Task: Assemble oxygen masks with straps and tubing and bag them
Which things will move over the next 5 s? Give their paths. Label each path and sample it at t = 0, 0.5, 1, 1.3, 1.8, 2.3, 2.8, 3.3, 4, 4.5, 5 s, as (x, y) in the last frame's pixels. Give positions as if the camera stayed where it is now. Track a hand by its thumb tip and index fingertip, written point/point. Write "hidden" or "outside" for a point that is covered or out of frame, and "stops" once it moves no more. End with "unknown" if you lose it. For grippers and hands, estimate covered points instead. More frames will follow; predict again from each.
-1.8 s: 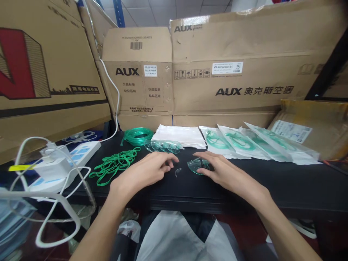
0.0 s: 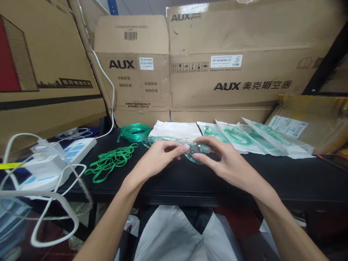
metal nose clip: (188, 146) (191, 145) (194, 139) (193, 139) (197, 139) (197, 141) (197, 143) (198, 143) (199, 141) (198, 143) (196, 143)
left hand: (189, 147)/(183, 160) (195, 145)/(187, 161) (195, 140)/(189, 157) (193, 138)/(191, 151) (195, 141)/(194, 147) (196, 145)/(196, 145) (196, 144)/(197, 142) (196, 144)/(197, 144) (198, 147)/(195, 144) (192, 144)/(196, 143) (193, 147)/(194, 149)
right hand: (195, 155)/(192, 145) (192, 153)/(187, 141) (196, 155)/(194, 125) (196, 147)/(195, 125) (202, 145)/(199, 137) (201, 150)/(198, 144) (198, 152)/(200, 146) (199, 152)/(200, 148) (201, 143)/(203, 149) (209, 139)/(205, 147) (205, 143)/(200, 149)

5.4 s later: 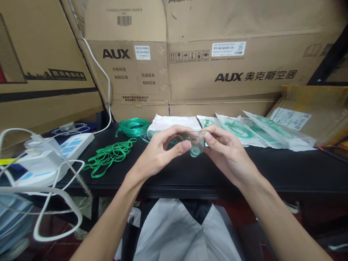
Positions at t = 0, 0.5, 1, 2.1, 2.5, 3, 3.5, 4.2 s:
clear green oxygen mask: (196, 144) (192, 147) (190, 147) (191, 160) (189, 162) (190, 163) (193, 164) (193, 164)
metal nose clip: (196, 136) (196, 140) (193, 144) (191, 154) hidden hidden hidden (188, 159)
green elastic strap: hidden hidden hidden hidden hidden (117, 150) (122, 147) (137, 135)
left hand: (194, 142)/(197, 139) (195, 146)/(193, 144) (195, 147)/(191, 149) (189, 148)/(186, 159) (176, 149)/(173, 155) (117, 145)/(112, 149) (131, 126)/(126, 129) (139, 129)/(134, 128)
right hand: (205, 134)/(200, 140) (195, 148)/(197, 146) (192, 151)/(194, 151) (193, 150)/(189, 151) (186, 169)/(181, 159) (186, 168)/(181, 161) (181, 159)/(177, 151) (147, 118)/(149, 124)

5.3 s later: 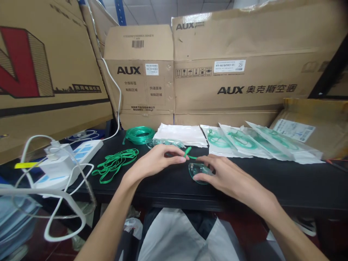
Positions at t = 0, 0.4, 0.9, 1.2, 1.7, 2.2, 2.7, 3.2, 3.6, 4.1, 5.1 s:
clear green oxygen mask: (200, 172) (202, 157) (204, 154) (204, 153) (204, 151) (201, 151) (196, 155) (194, 158) (193, 156) (187, 152) (202, 155)
green elastic strap: (188, 153) (190, 152) (188, 150) (188, 151) (187, 151) (188, 151) (186, 145) (189, 146) (193, 148) (187, 151) (195, 159)
left hand: (188, 159)/(189, 161) (192, 148)/(191, 149) (192, 146)/(189, 145) (191, 146)/(189, 145) (191, 145)/(188, 143) (194, 147)/(194, 151) (194, 146)/(192, 152) (196, 150)/(196, 155) (194, 152)/(195, 152) (186, 146)/(182, 144) (197, 153)/(197, 159)
right hand: (196, 175)/(196, 162) (201, 162)/(199, 154) (200, 155)/(200, 140) (200, 155)/(203, 141) (201, 153)/(206, 140) (198, 153)/(204, 141) (196, 151)/(202, 149) (199, 153)/(197, 154) (200, 155)/(198, 158) (193, 166)/(191, 169) (204, 147)/(206, 147)

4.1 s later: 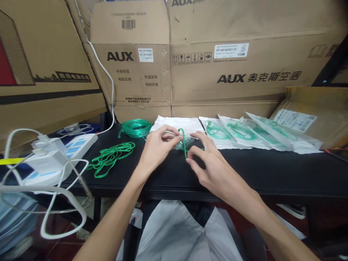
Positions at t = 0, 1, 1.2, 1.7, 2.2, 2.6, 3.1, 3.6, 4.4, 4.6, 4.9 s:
clear green oxygen mask: (184, 144) (200, 147) (200, 147) (201, 147) (202, 145) (207, 143) (203, 146) (202, 150) (204, 155) (201, 156) (201, 156)
green elastic strap: (184, 143) (193, 151) (192, 147) (189, 144) (190, 142) (201, 144) (192, 157) (192, 162) (193, 167) (193, 166) (192, 164)
left hand: (183, 138)/(179, 136) (195, 145)/(195, 151) (198, 161)/(199, 164) (202, 163)/(205, 163) (199, 160)/(203, 164) (194, 149)/(194, 154) (190, 141)/(192, 144) (192, 143)/(195, 145) (197, 149)/(199, 147) stops
right hand: (191, 158)/(189, 161) (202, 138)/(204, 139) (203, 139)/(205, 141) (204, 138)/(206, 140) (205, 136)/(207, 140) (214, 139)/(209, 129) (206, 151)/(201, 137) (206, 159)/(199, 142) (208, 140)/(202, 144) (203, 146)/(200, 149) (201, 144)/(199, 149)

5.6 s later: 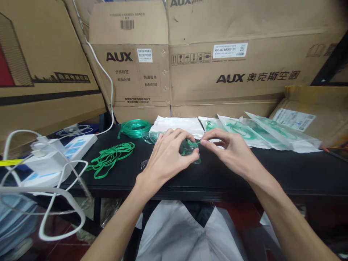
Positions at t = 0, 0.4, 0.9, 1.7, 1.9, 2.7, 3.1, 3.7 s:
clear green oxygen mask: (190, 151) (186, 150) (189, 148) (230, 126) (224, 129) (209, 159) (200, 160) (199, 158)
green elastic strap: (191, 146) (198, 140) (191, 141) (203, 135) (201, 141) (183, 172) (172, 164) (171, 164)
left hand: (195, 150)/(195, 144) (189, 148)/(191, 143) (187, 139)/(188, 139) (186, 146)/(184, 147) (184, 149)/(182, 149) (180, 153)/(182, 155) (146, 121)/(148, 124) (139, 133)/(138, 130)
right hand: (203, 141)/(202, 145) (218, 132)/(219, 136) (204, 133)/(205, 134) (232, 124)/(234, 116) (230, 130)/(231, 120) (212, 168)/(203, 152) (204, 166)/(199, 151) (202, 166)/(198, 151)

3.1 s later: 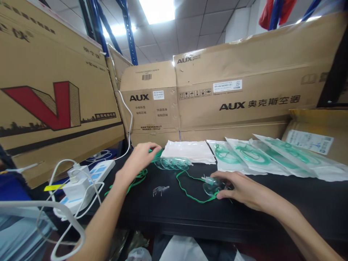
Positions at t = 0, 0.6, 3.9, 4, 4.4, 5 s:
coil of green tubing: hidden (153, 150) (144, 139) (145, 137) (146, 127) (147, 127)
left hand: (160, 148)/(161, 150) (153, 158)/(152, 154) unknown
right hand: (217, 195)/(211, 177) (215, 195)/(209, 177) (155, 143)/(158, 142) (154, 143)/(157, 142) (153, 131)/(154, 132) (154, 125)/(155, 126)

